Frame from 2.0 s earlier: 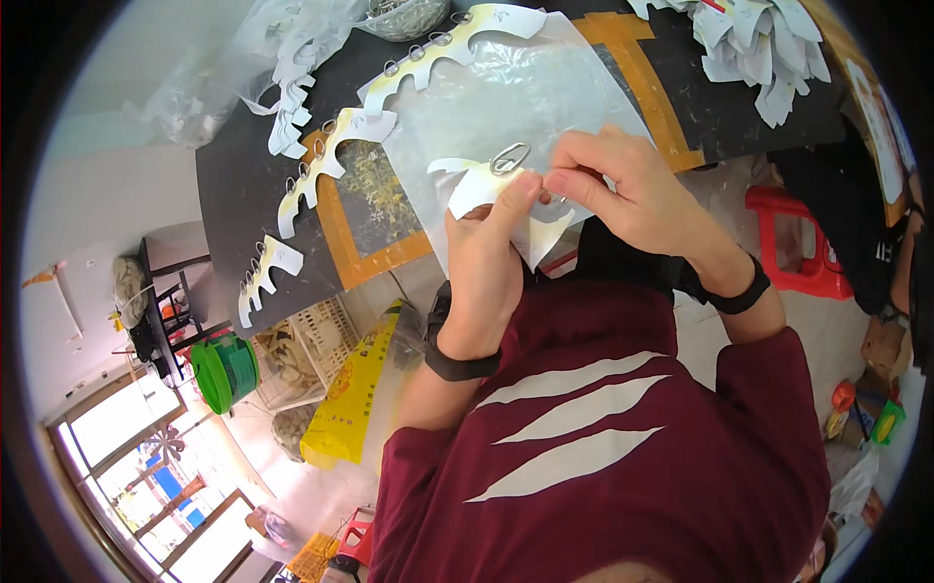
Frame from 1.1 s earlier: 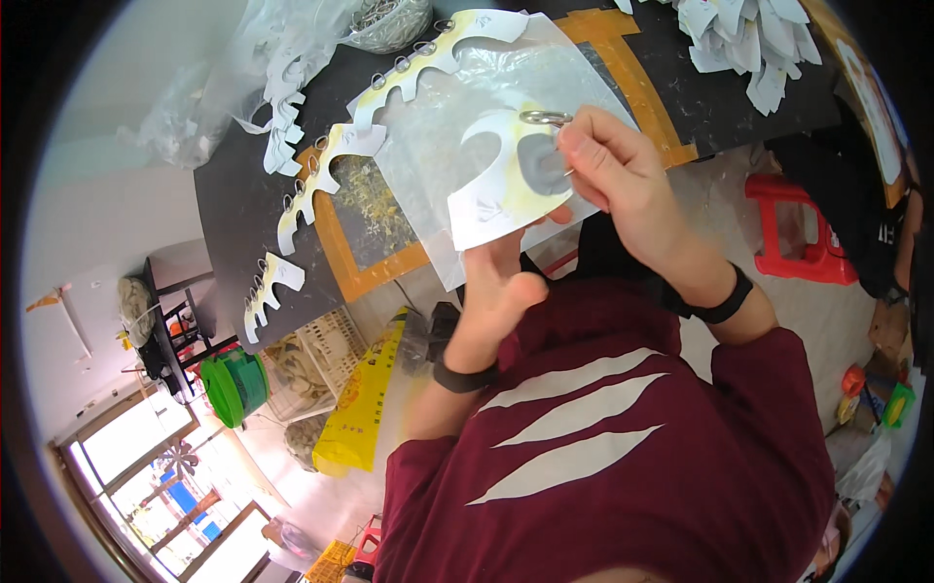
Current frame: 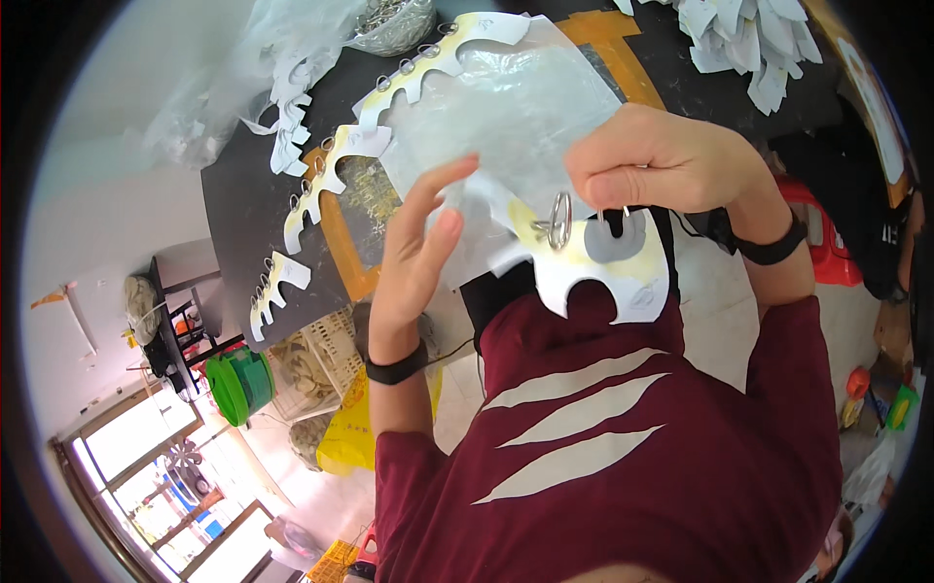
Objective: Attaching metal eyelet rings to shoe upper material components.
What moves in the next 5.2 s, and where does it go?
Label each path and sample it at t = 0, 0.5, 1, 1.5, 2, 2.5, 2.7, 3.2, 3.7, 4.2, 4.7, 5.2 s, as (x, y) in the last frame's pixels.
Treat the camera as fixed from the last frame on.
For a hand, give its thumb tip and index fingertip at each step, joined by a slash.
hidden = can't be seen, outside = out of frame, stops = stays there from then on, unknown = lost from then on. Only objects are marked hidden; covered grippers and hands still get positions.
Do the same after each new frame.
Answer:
white scalloped shoe upper piece with metal rings: (562, 259) (558, 196) (549, 150) (550, 155) (554, 162) (554, 174) (556, 174) (560, 161) (550, 156) (528, 163) (510, 164) (532, 175)
left hand: (473, 208)/(477, 179) (547, 192)/(539, 193) (507, 141)/(519, 139) (516, 141)/(523, 150) (529, 155)/(537, 156) (531, 167)/(542, 149) (535, 172)/(542, 165) (538, 168)/(505, 138) (528, 181)/(510, 137) (513, 170)/(460, 134) (517, 178)/(474, 162) (511, 181)/(478, 144)
right hand: (588, 199)/(615, 200) (548, 93)/(553, 96) (559, 164)/(602, 139) (561, 165)/(582, 133) (557, 160)/(573, 127) (555, 167)/(575, 127) (554, 170)/(571, 129) (558, 154)/(579, 115) (542, 148)/(562, 112) (542, 136)/(507, 128) (540, 169)/(538, 116) (536, 168)/(542, 112)

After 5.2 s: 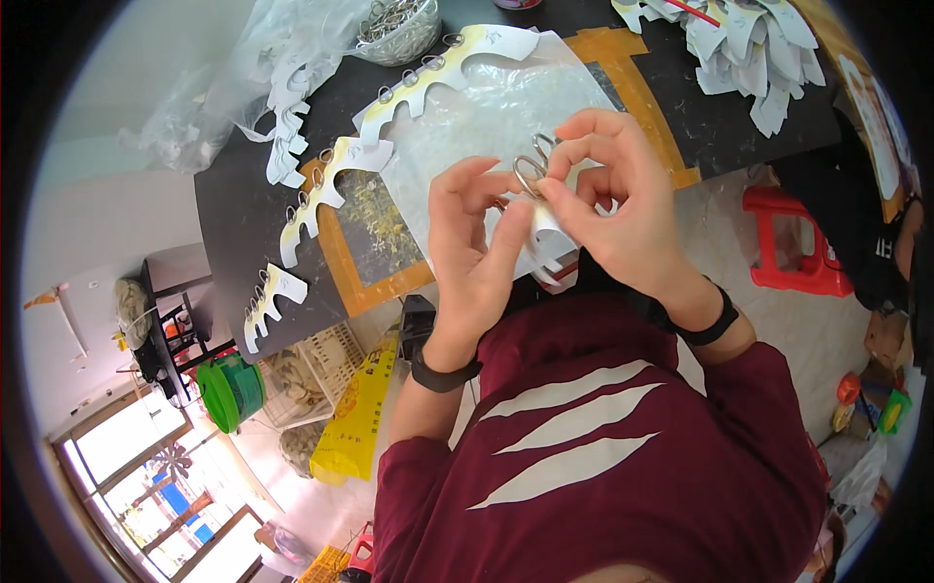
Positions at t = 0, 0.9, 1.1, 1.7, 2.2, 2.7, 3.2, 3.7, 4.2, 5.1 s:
white scalloped shoe upper piece with metal rings: (544, 201) (546, 192) (548, 189) (555, 183) (551, 175) (546, 175) (551, 175) (556, 173) (554, 181) (554, 195)
left hand: (523, 205)/(490, 166) (530, 196)/(499, 171) (532, 194)/(509, 175) (539, 194)/(523, 165) (544, 197)/(510, 167) (539, 181)/(498, 166) (534, 185)/(496, 163) (546, 187)/(506, 149) (526, 184)/(520, 179) (532, 175)/(526, 171)
right hand: (549, 193)/(558, 137) (561, 199)/(565, 154) (561, 198)/(550, 162) (574, 185)/(595, 124) (567, 175)/(591, 108) (557, 174)/(594, 126) (555, 188)/(577, 134) (561, 185)/(578, 132) (567, 158)/(575, 121) (567, 186)/(568, 159)

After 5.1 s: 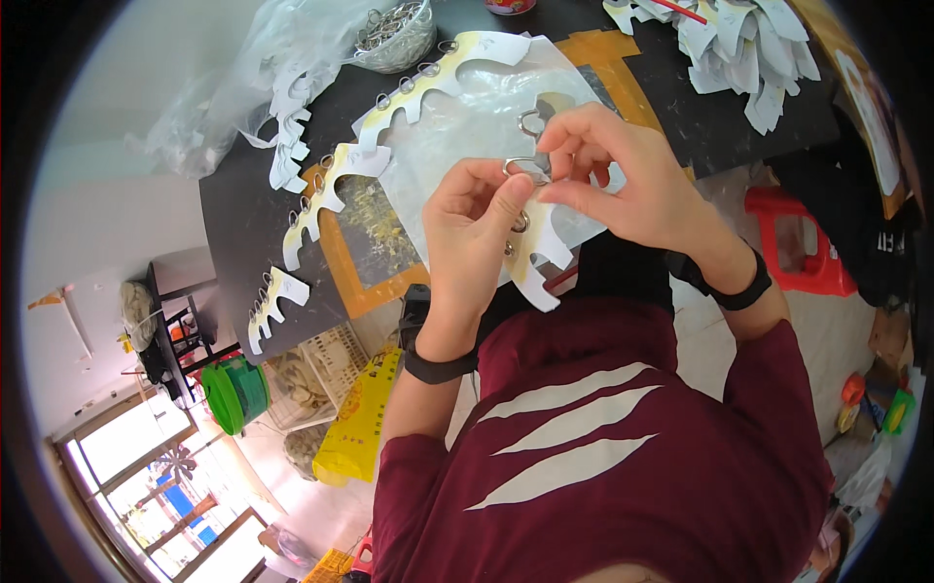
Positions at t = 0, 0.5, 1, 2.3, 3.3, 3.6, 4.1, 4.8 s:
white scalloped shoe upper piece with metal rings: (544, 197) (546, 189) (556, 195) (568, 216) (541, 184) (533, 183) (563, 168) (592, 207)
left hand: (523, 178)/(517, 174) (532, 181)/(526, 173) (538, 169)/(539, 168) (558, 190)/(562, 193) (534, 181)/(528, 139) (537, 175)/(511, 122) (548, 185)/(511, 120) (566, 213)/(562, 217)
right hand: (557, 188)/(557, 161) (562, 184)/(573, 173) (577, 184)/(551, 131) (587, 217)/(545, 177) (577, 290)/(538, 301) (557, 228)/(526, 171) (580, 165)/(522, 93) (588, 189)/(523, 120)

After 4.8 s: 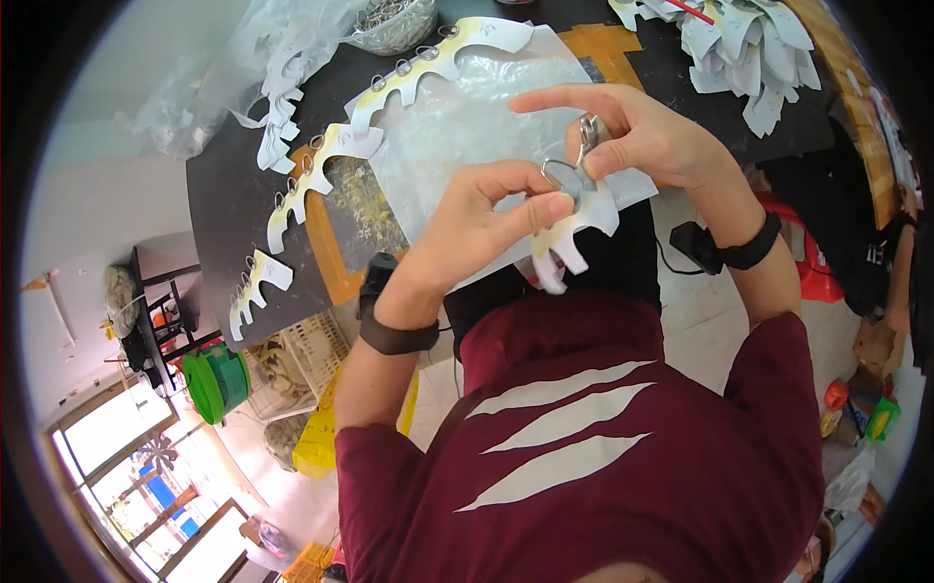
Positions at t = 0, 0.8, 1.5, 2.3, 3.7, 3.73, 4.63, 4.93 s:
white scalloped shoe upper piece with metal rings: (588, 197) (503, 150) (513, 161) (514, 162) (502, 146) (502, 146) (508, 157) (521, 179)
left hand: (561, 201)/(556, 206) (478, 180)/(501, 169) (470, 214)/(457, 183) (507, 180)/(500, 171) (490, 161)/(478, 157) (491, 162)/(478, 157) (505, 176)/(494, 150) (516, 208)/(501, 149)
right hand: (585, 177)/(520, 107) (540, 160)/(534, 89) (545, 148)/(521, 122) (531, 165)/(520, 147) (528, 147)/(513, 128) (528, 147)/(514, 128) (534, 159)/(521, 143) (551, 185)/(515, 151)

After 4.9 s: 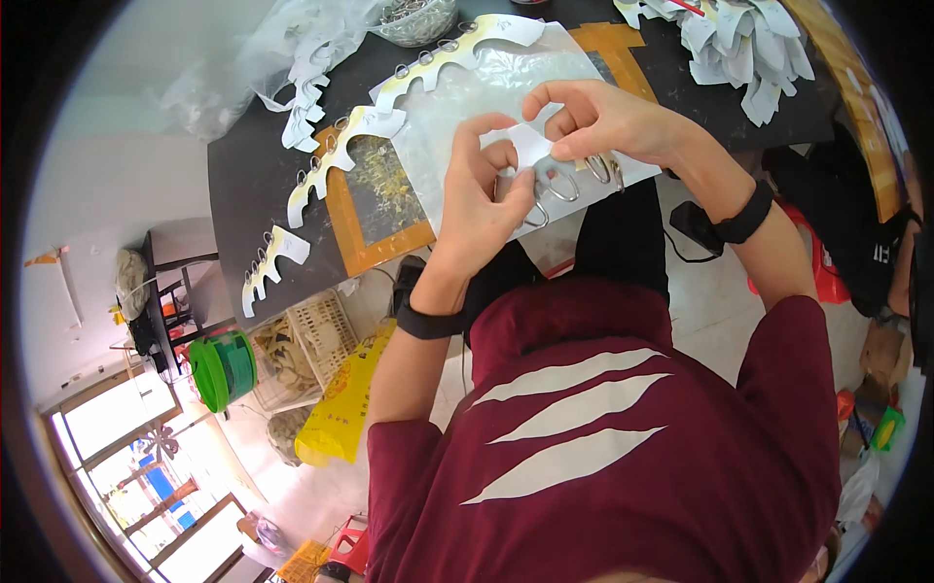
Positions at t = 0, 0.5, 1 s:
white scalloped shoe upper piece with metal rings: (534, 152) (547, 175) (560, 203)
left hand: (529, 179)/(516, 125) (570, 195)/(566, 186) (567, 202)/(573, 218)
right hand: (561, 154)/(529, 127) (568, 177)/(534, 140) (579, 197)/(545, 167)

